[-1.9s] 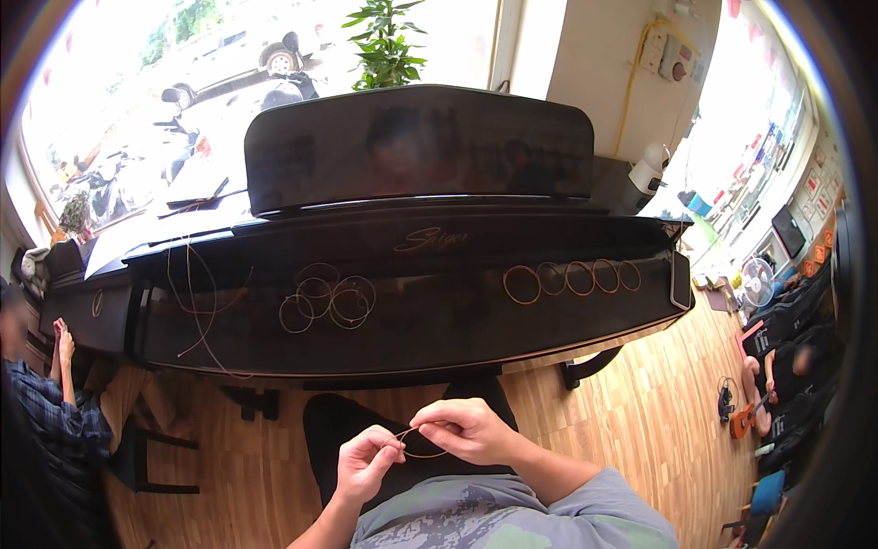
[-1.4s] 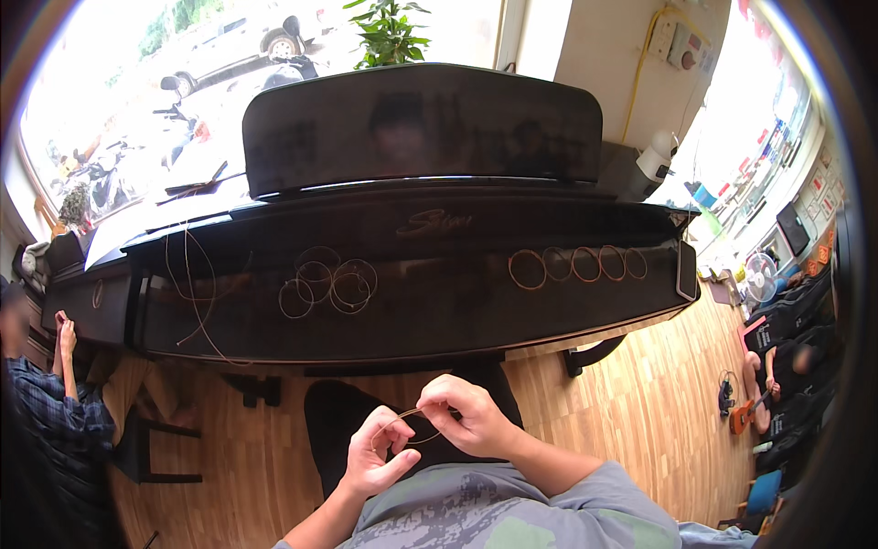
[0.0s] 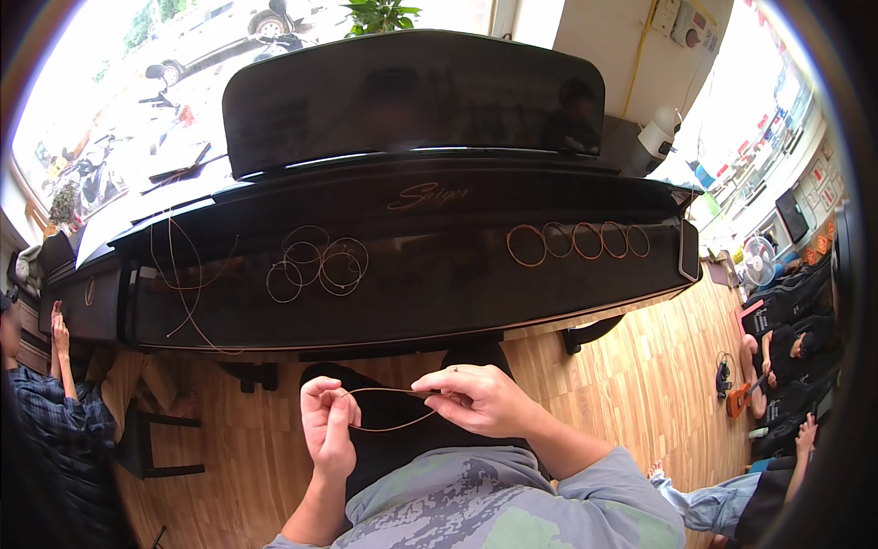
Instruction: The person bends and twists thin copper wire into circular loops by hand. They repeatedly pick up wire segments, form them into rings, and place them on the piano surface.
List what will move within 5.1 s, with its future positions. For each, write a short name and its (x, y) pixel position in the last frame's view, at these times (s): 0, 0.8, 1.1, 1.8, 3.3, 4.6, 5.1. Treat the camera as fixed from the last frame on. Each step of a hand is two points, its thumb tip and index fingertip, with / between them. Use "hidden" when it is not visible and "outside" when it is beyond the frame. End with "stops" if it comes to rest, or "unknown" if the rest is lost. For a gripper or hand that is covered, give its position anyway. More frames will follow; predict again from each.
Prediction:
thin copper wire: (388, 391) (384, 387) (327, 395) (275, 325) (152, 271) (200, 183) (187, 189)
left hand: (343, 399)/(338, 385) (336, 394)/(343, 383) (264, 402)/(267, 392) (239, 411)/(250, 403) (165, 353)/(175, 359) (184, 237)/(189, 246) (184, 253)/(181, 259)
right hand: (430, 405)/(416, 384) (457, 370)/(452, 364) (413, 399)/(423, 403) (409, 368)/(393, 373) (124, 181)/(143, 174) (201, 124)/(205, 122) (204, 129)/(211, 125)

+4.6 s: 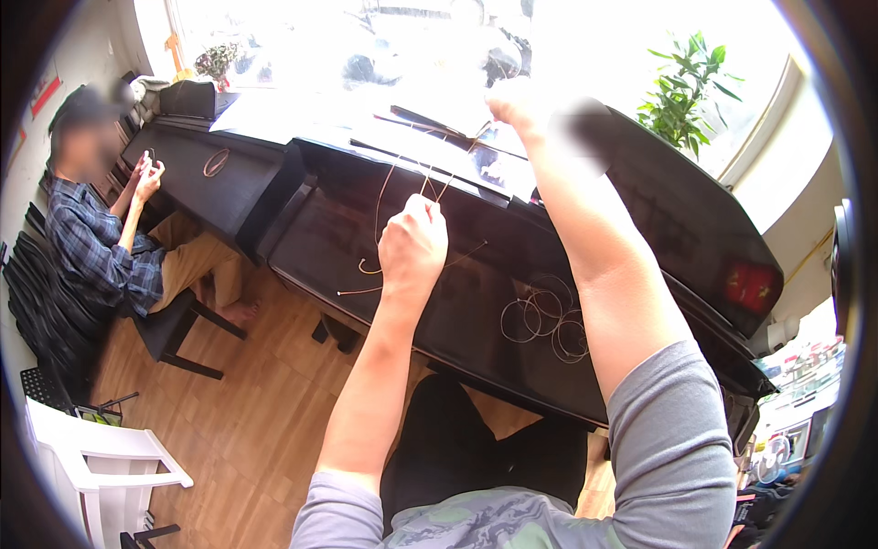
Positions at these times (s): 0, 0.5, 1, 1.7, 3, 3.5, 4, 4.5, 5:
thin copper wire: (464, 155) (447, 152) hidden hidden (393, 174) stops
copper wire with red tip: (679, 382) (679, 382) (679, 382) (679, 382) (628, 343) (636, 341) stops
left hand: (433, 206)/(428, 216) (429, 224)/(417, 225) (459, 304)/(452, 285) (581, 385)/(582, 386) (629, 339)/(626, 331) (634, 346)/(630, 338) (634, 346)/(631, 331) (633, 347)/(631, 338) (629, 348)/(635, 345)
right hand: (492, 97)/(494, 97) (490, 103)/(495, 103) (496, 354)/(500, 345) (620, 407)/(623, 406) (651, 328)/(644, 328) (653, 321)/(647, 320) (657, 327)/(650, 326) (660, 334)/(651, 322) (653, 333)/(647, 324)

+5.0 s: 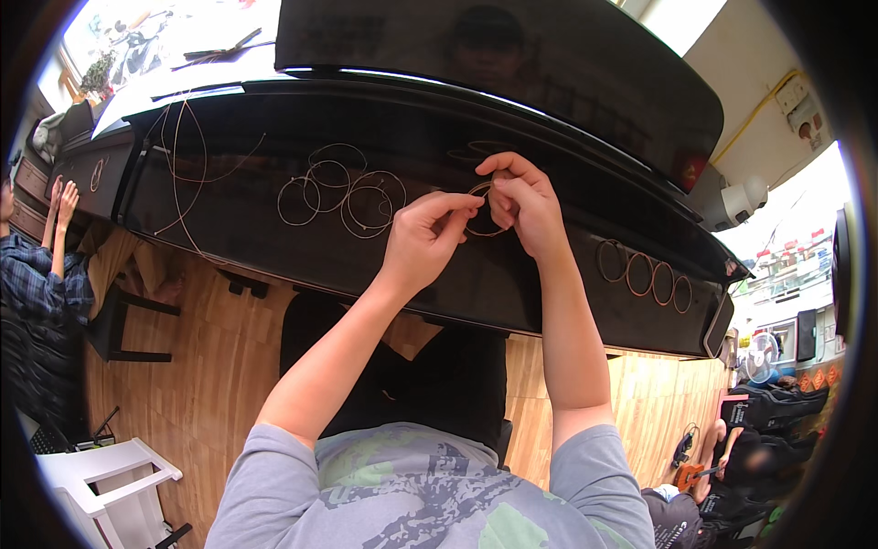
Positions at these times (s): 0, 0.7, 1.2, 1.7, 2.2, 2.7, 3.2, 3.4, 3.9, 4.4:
copper wire with red tip: (488, 209) (485, 209) (482, 209) (465, 262) (430, 288) (448, 301) (411, 301) (413, 301) (432, 314) (432, 317)
left hand: (465, 210)/(475, 205) (466, 212)/(468, 198) (471, 214)/(456, 200) (460, 232)/(467, 229) (411, 265)/(421, 276) (423, 303)/(417, 308) (382, 275)/(393, 287) (379, 273)/(392, 286) (390, 276)/(404, 291) (396, 284)/(406, 297)
right hand: (497, 183)/(482, 171) (495, 189)/(482, 171) (499, 188)/(486, 161) (486, 240)/(467, 223) (450, 325)/(449, 327) (445, 318)/(439, 326) (457, 318)/(454, 317) (440, 341)/(438, 322) (426, 337)/(422, 328) (479, 334)/(448, 309)

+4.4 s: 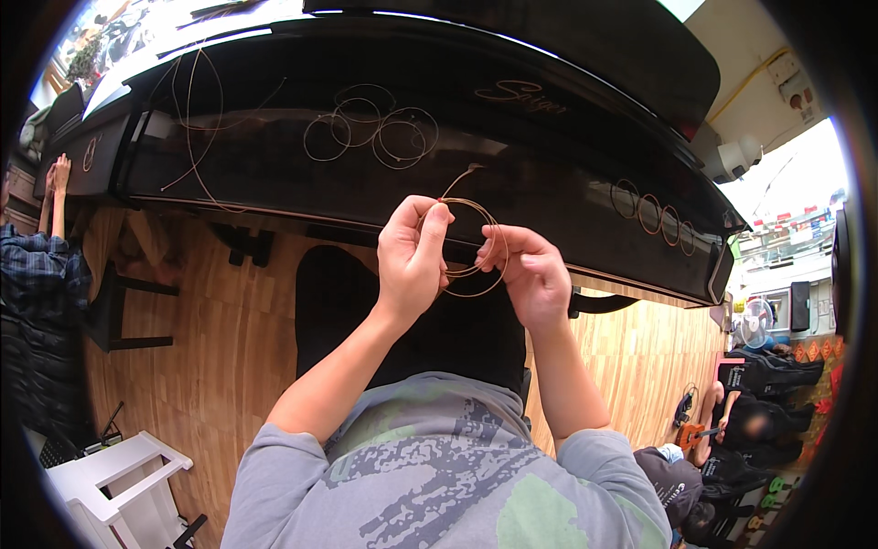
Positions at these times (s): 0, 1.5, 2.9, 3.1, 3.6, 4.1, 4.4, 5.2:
copper wire with red tip: (471, 244) (433, 267) (417, 388) (420, 374) (150, 421) (133, 139) (185, 71) (201, 47)
left hand: (440, 207)/(448, 222) (376, 280)/(403, 278) (254, 317)/(307, 361) (277, 318)/(287, 363) (205, 368)/(142, 317) (120, 248)/(149, 263) (193, 163)/(211, 165) (178, 104)/(177, 111)
right hand: (522, 253)/(490, 231) (588, 325)/(514, 314) (444, 264)/(365, 271) (427, 255)/(339, 259) (262, 383)/(217, 375) outside outside outside

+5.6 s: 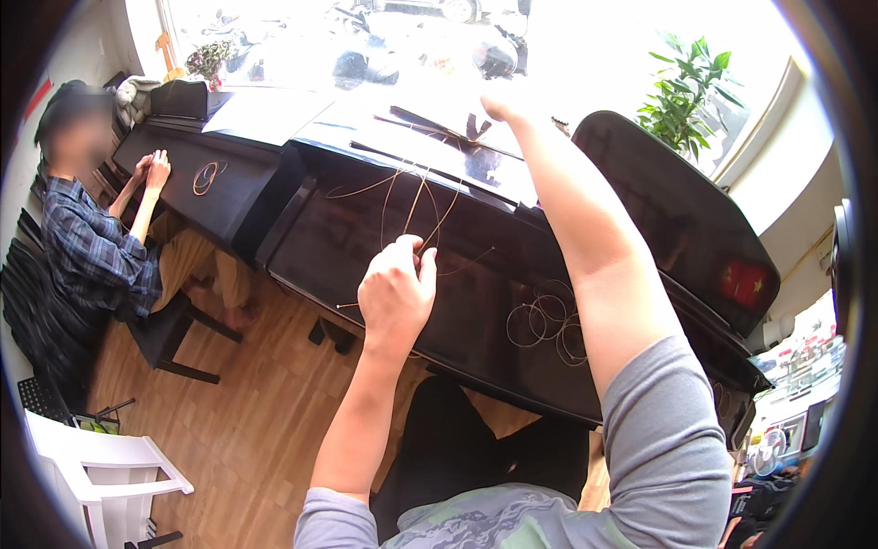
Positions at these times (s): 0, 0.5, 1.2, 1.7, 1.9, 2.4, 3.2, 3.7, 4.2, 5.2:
copper wire with red tip: (425, 176) (491, 248) hidden hidden hidden hidden hidden hidden hidden hidden
dull bronze wire coil: (692, 390) (692, 390) (690, 379) (656, 364) (652, 361) (637, 467) hidden hidden (583, 446) (605, 440)
left hand: (430, 254)/(417, 243) (526, 398)/(529, 394) (649, 407)/(647, 408) (653, 359)/(651, 337) (643, 365)/(648, 333) (623, 473)/(634, 438) (528, 468)/(536, 466) (533, 466)/(533, 463) (553, 444)/(551, 450) (587, 451)/(592, 457)
right hand: (489, 86)/(483, 82) (542, 412)/(540, 399) (679, 391)/(683, 387) (651, 384)/(658, 379) (652, 379)/(654, 375) (634, 471)/(648, 452) (551, 484)/(549, 478) (557, 480)/(564, 467) (586, 452)/(576, 447) (614, 435)/(604, 420)

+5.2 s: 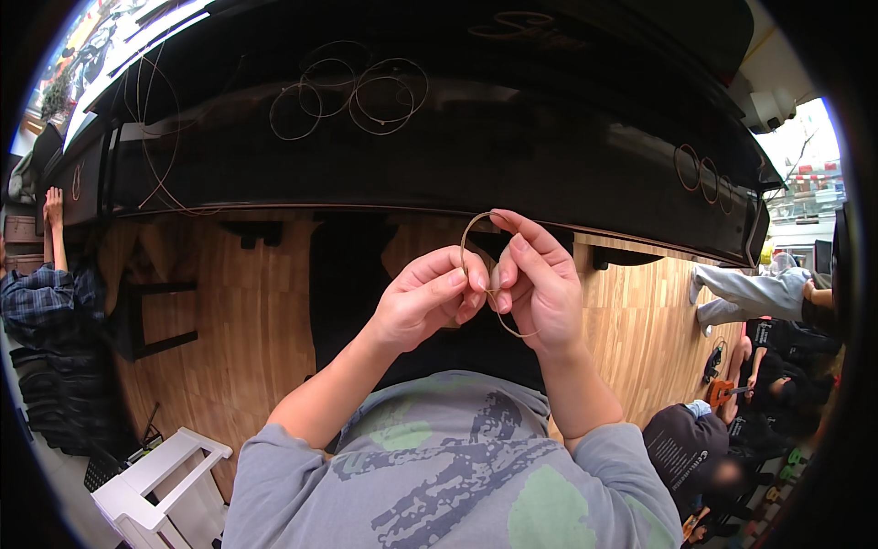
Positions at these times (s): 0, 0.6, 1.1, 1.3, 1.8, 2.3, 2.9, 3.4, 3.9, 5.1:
dull bronze wire coil: (487, 251) (505, 252) (484, 241) (484, 240) (473, 229) (492, 233) (485, 245) (504, 248) (458, 248) (445, 241)
left hand: (458, 277)/(476, 286) (481, 278)/(487, 273) (452, 253)/(465, 256) (448, 248)/(461, 248) (436, 243)/(451, 241) (475, 299)/(433, 222) (467, 275)/(466, 262) (457, 274)/(462, 230) (455, 278)/(478, 251) (406, 239)/(435, 223)
right hand: (521, 240)/(495, 215) (539, 236)/(540, 203) (506, 266)/(508, 202) (490, 286)/(496, 210) (510, 264)/(492, 247) (526, 251)/(512, 251) (492, 280)/(485, 278) (499, 277)/(492, 272) (469, 291)/(470, 278) (533, 271)/(538, 280)

